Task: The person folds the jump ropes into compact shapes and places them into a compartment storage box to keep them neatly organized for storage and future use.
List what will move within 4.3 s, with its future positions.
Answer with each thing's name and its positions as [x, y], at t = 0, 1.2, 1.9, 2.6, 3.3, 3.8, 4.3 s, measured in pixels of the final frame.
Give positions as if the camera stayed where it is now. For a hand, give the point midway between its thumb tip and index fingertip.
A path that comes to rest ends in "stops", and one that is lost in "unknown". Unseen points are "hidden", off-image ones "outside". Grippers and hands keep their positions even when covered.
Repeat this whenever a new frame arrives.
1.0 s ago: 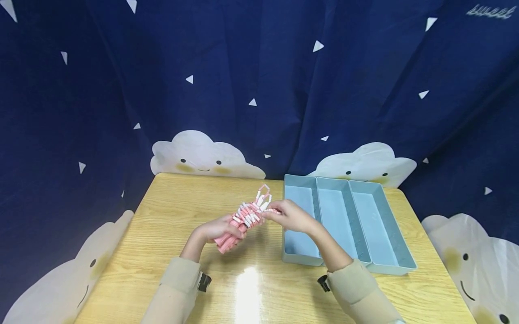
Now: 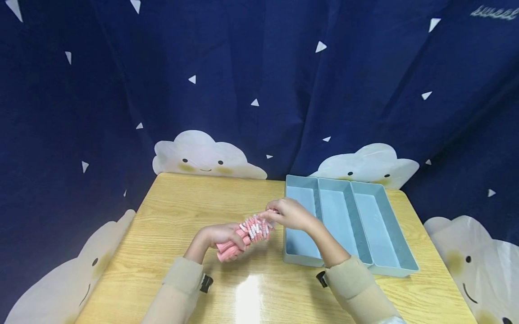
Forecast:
pink and white beaded jump rope: [249, 234] [253, 246] [252, 243] [251, 244] [250, 241] [248, 234] [245, 229]
left hand: [248, 248] [248, 261] [246, 258] [243, 259] [250, 256] [243, 250] [241, 246]

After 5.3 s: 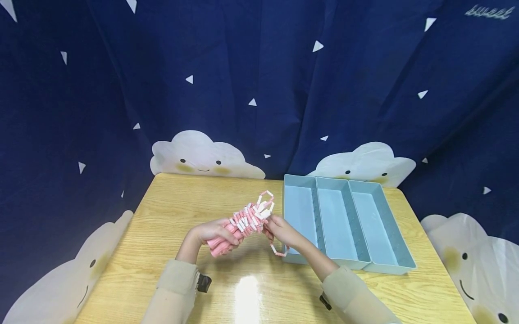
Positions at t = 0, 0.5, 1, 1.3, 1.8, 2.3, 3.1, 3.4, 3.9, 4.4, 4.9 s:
right hand: [267, 226] [264, 228] [262, 228] [266, 230] [264, 230] [265, 234] [265, 232] [269, 235] [271, 234] [278, 239] [277, 235]

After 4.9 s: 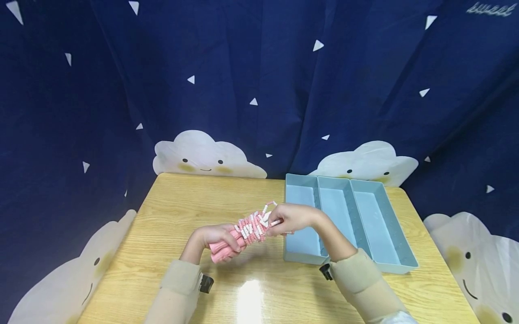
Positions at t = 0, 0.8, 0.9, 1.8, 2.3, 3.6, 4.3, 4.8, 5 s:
right hand: [278, 234] [270, 228] [268, 227] [264, 223] [266, 221] [266, 213] [267, 211] stops

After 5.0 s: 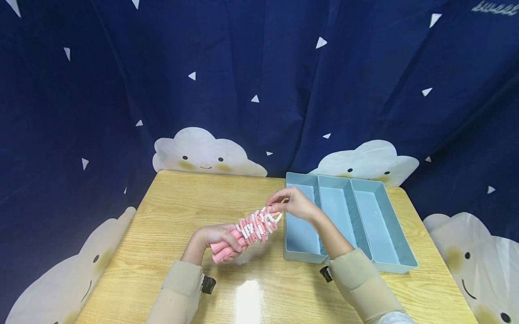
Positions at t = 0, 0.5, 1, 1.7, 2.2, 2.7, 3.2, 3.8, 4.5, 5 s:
right hand: [270, 207] [271, 208] [278, 203] [276, 206] [277, 206] [276, 205] [274, 203] [278, 204] [279, 195] [285, 192]

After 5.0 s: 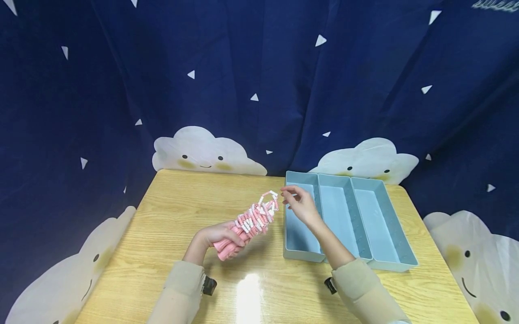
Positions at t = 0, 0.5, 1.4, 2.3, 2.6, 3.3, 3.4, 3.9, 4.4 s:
pink and white beaded jump rope: [249, 224] [252, 219] [262, 212] [279, 207] [287, 204] [300, 204] [300, 205] [303, 208] [303, 210]
left hand: [247, 242] [254, 235] [271, 226] [289, 220] [296, 218] [310, 214] stops
right hand: [284, 191] [295, 193] [313, 202] [325, 210] [325, 213] stops

